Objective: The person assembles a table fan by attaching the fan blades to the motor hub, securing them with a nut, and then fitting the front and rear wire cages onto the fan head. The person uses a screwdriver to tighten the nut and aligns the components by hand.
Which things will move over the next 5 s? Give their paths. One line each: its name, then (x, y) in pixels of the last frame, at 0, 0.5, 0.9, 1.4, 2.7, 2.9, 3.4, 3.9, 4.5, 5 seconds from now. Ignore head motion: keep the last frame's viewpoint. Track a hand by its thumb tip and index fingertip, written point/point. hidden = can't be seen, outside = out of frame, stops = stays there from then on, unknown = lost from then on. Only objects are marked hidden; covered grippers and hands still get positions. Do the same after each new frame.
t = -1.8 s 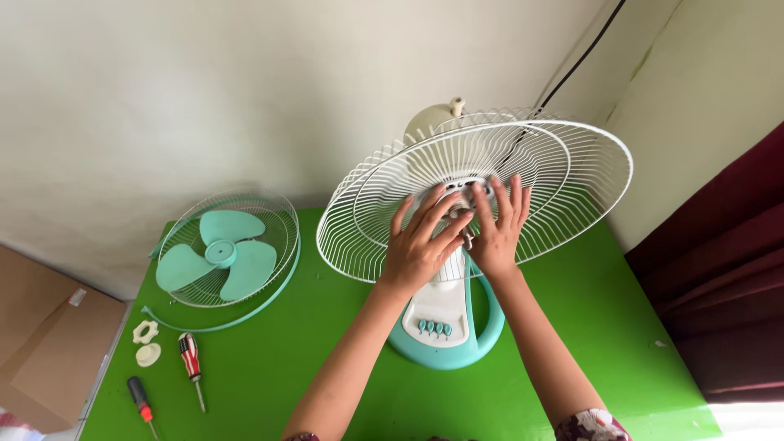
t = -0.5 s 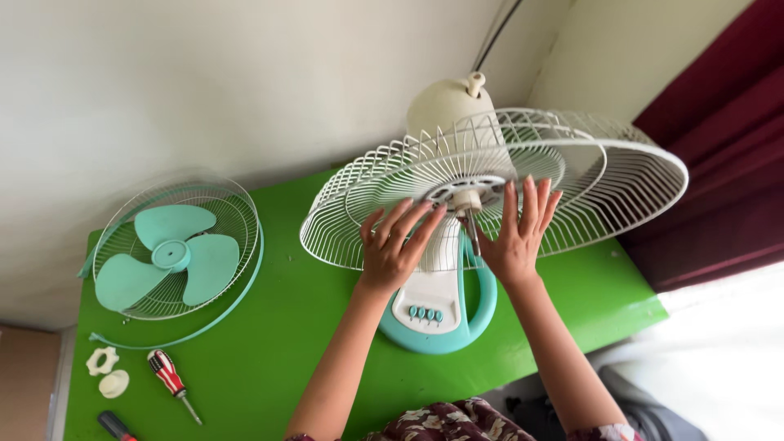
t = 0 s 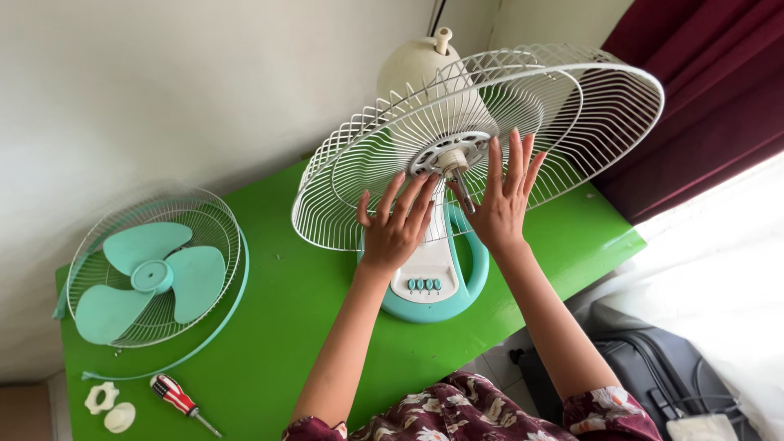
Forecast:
left hand: (428, 199)/(433, 179) (432, 195)/(444, 163) (442, 191)/(452, 160) (446, 202)/(446, 169) outside outside outside outside outside outside
right hand: (450, 181)/(495, 141) (455, 182)/(487, 140) (445, 186)/(482, 138) (447, 193)/(478, 142) outside outside outside outside outside outside

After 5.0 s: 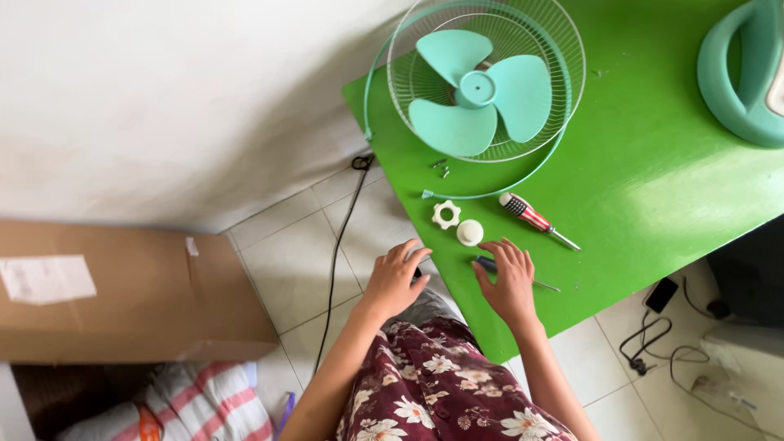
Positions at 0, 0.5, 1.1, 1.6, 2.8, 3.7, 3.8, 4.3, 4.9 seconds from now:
white star-shaped ring nut: (446, 214) (446, 214) (415, 226) (425, 233) outside outside outside outside outside
left hand: (427, 276)/(426, 249) (397, 230)/(417, 205) (398, 242)/(428, 231) (416, 252)/(442, 237) (680, 395)/(686, 377) outside outside outside outside
right hand: (475, 264)/(484, 244) (424, 249)/(443, 226) (408, 260)/(428, 237) (418, 262)/(448, 253) (656, 401)/(737, 416) outside outside outside outside

